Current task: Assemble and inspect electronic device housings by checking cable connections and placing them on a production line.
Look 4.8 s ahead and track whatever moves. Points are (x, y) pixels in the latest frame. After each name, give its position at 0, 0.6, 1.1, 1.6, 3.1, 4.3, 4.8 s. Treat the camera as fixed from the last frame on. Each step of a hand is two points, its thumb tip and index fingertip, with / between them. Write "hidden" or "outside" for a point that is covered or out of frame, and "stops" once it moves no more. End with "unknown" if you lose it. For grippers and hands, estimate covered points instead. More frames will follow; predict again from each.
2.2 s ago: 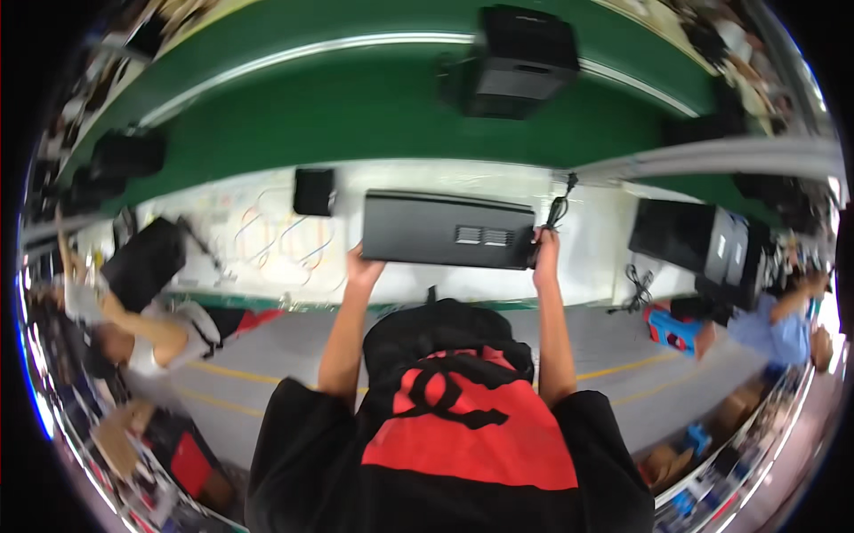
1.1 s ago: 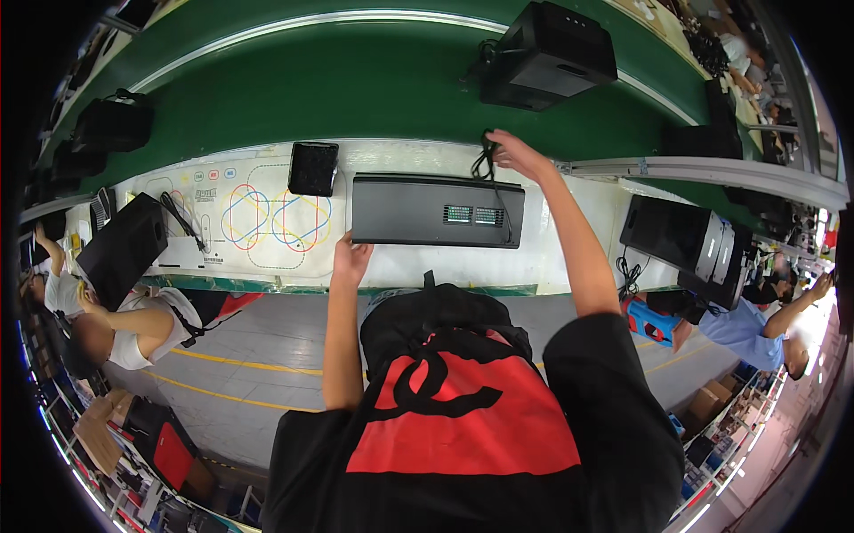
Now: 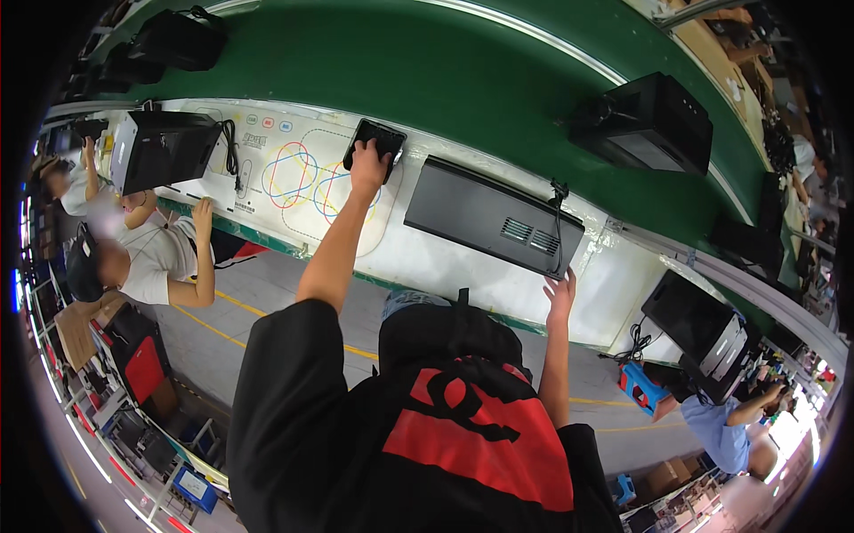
bunch of small black plugs: hidden hidden (370, 133) (474, 281) (525, 333) (517, 313) (527, 339)
left hand: (385, 153)/(375, 141) (380, 148)/(378, 141) (360, 138)/(365, 128) (454, 272)/(465, 262) (519, 323)/(529, 321) (508, 313)/(516, 300) (517, 342)/(526, 331)
right hand: (566, 274)/(567, 265) (557, 329)/(564, 324) (565, 330)/(570, 322) (495, 301)/(516, 286) (543, 335)/(553, 347) (559, 272)/(567, 268) (557, 268)/(568, 262)

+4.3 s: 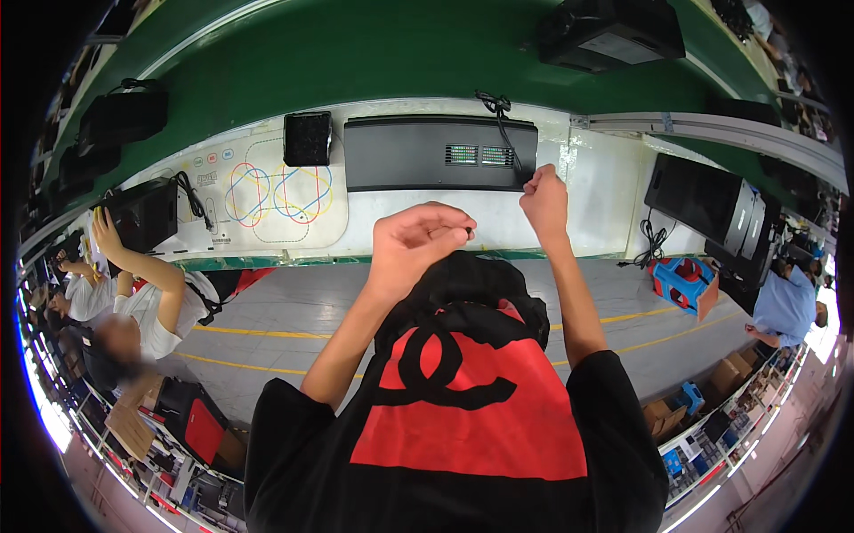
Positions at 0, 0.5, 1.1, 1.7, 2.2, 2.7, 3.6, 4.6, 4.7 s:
bunch of small black plugs: (470, 233) (479, 256) (486, 258) (488, 249) hidden hidden (440, 235) stops
left hand: (459, 236)/(463, 219) (471, 263)/(472, 245) (474, 255)/(483, 235) (482, 248)/(491, 229) (474, 234)/(481, 222) (443, 229)/(448, 220) (427, 231)/(434, 207) (441, 238)/(441, 212) (439, 237)/(440, 211)
right hand: (533, 186)/(539, 179) (533, 184)/(543, 174) (505, 258)/(512, 251) (503, 253)/(509, 254) (514, 224)/(524, 225) (525, 188)/(521, 185) (519, 175)/(502, 169) (452, 245)/(469, 245) (451, 245)/(469, 245)

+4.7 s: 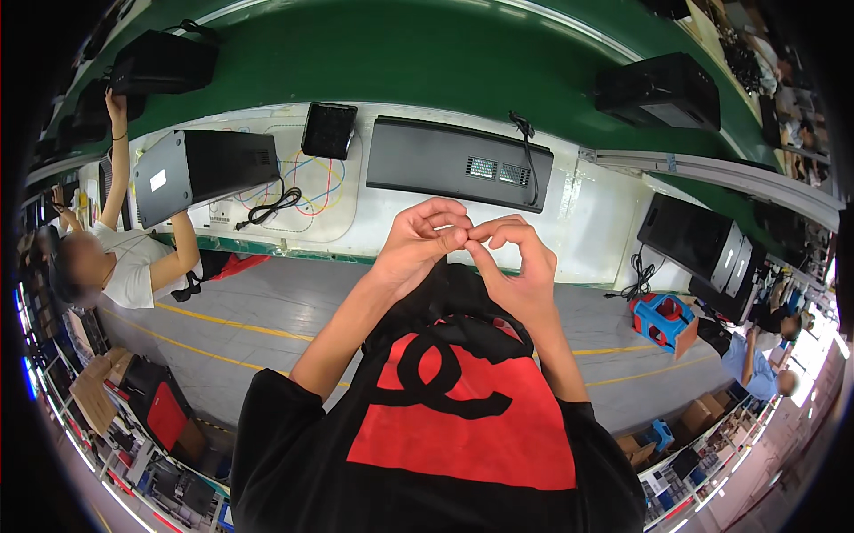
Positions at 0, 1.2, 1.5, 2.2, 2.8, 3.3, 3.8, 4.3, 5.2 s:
black shredder housing with power cord: (459, 163) (459, 163) (459, 163) (460, 163) (460, 163) (454, 185) stops
left hand: (462, 235)/(465, 211) (388, 214)/(397, 214) (381, 212)/(389, 208) (362, 166)/(370, 160) (356, 163)/(360, 161) (362, 172)/(361, 169) (335, 129)/(325, 125) (334, 128)/(331, 124) (449, 214)/(456, 206)
right hand: (474, 243)/(494, 243) (465, 195)/(468, 198) (469, 191)/(468, 183) (465, 188)/(479, 180) (538, 200)/(523, 199) (535, 194)/(537, 183) (559, 243)/(564, 234) (556, 261)/(559, 254) (497, 222)/(510, 209)

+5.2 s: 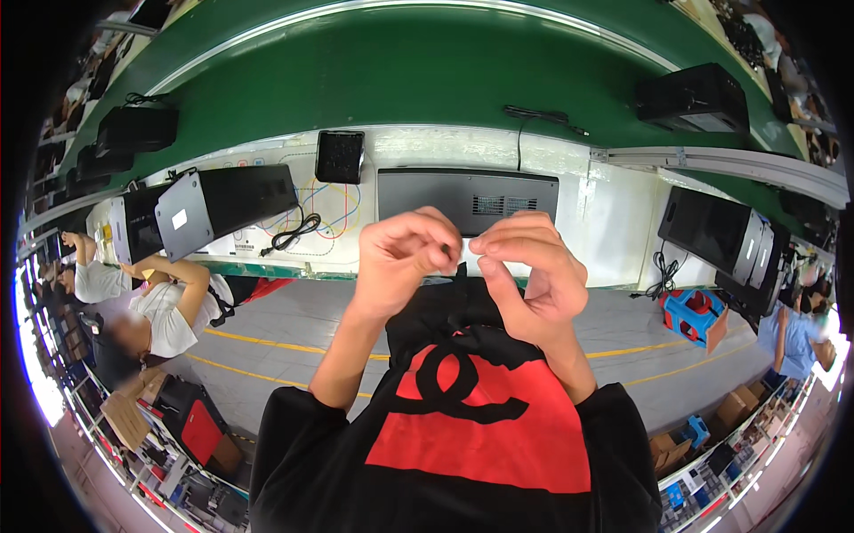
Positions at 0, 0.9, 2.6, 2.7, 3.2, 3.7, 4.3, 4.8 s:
left hand: (445, 249)/(451, 240) (496, 231)/(499, 234) (444, 239)/(449, 222) (434, 248)/(443, 230) (438, 249)/(441, 235) (435, 203)/(449, 211) (425, 204)/(437, 210) (383, 210)/(394, 206)
right hand: (490, 254)/(498, 244) (546, 214)/(560, 214) (553, 178)/(561, 170) (534, 180)/(545, 171) (452, 257)/(456, 256) (480, 185)/(486, 186) (483, 168)/(483, 156) (474, 176)/(477, 164)

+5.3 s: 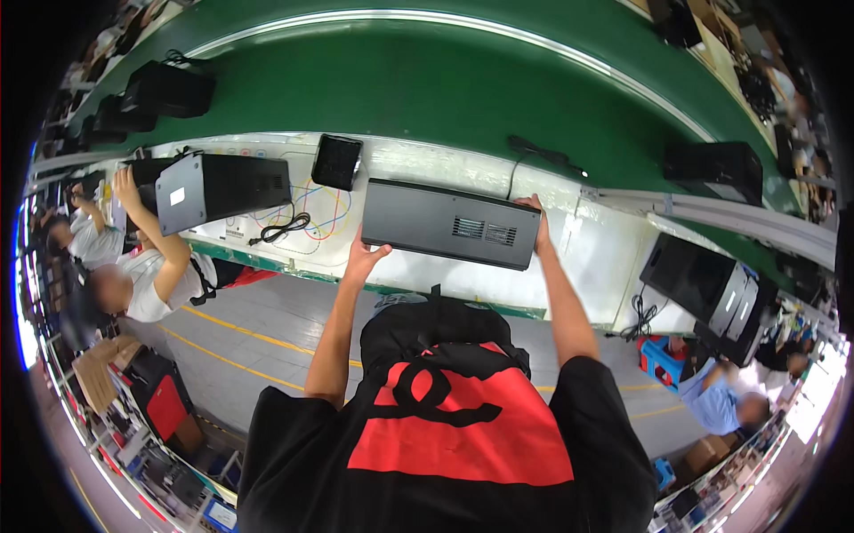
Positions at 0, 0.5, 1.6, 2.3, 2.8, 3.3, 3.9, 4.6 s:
black shredder housing with power cord: (451, 224) (465, 178) (616, 102) stops
black shredder housing with power cord: (220, 188) (220, 188) (211, 194) (261, 189) (545, 155) (471, 218) (443, 220) (443, 220)
left hand: (390, 246)/(377, 222) (370, 161)/(386, 169) (178, 213)/(178, 203) (91, 333)/(93, 331) (509, 86)/(608, 107) (373, 209)/(378, 199) (364, 226)/(371, 216) (358, 206)/(365, 201)
right hand: (535, 192)/(514, 202) (500, 135)/(497, 133) (605, 95)/(594, 95) (398, 239)/(355, 274) (557, 241)/(545, 237) (573, 249)/(561, 246) (513, 263)/(535, 240) (544, 212)/(536, 212)

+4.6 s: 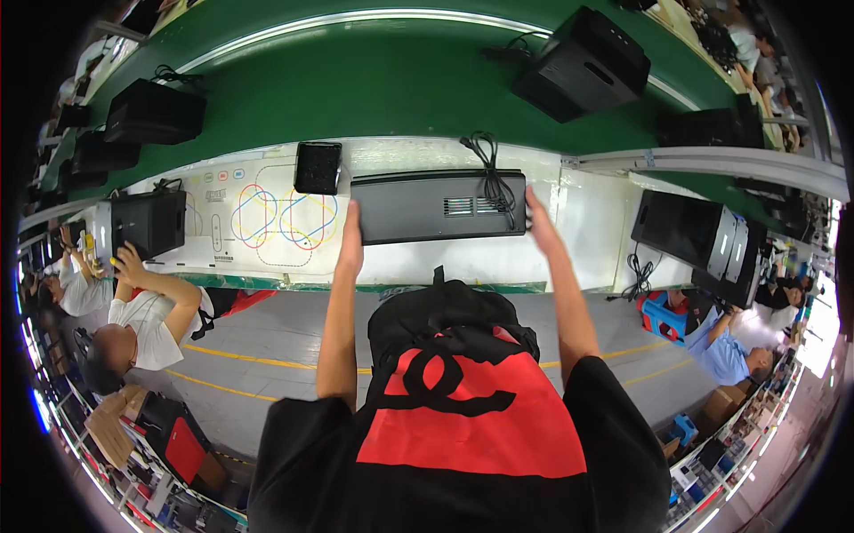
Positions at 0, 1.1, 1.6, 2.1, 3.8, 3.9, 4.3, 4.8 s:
black shredder housing with power cord: (144, 224) (144, 224) (144, 224) (144, 224) (180, 155) (312, 108) (660, 270) (654, 225)
left hand: (351, 204)/(356, 200) (333, 165)/(323, 158) (332, 166)/(331, 162) (330, 183)/(327, 177) unknown
right hand: (536, 186)/(528, 188) (547, 283)/(549, 277) (543, 289)/(544, 283) (542, 284)/(540, 280) (471, 223)/(451, 229) (521, 243)/(500, 240) (613, 305)/(606, 295) (618, 253)/(614, 247)

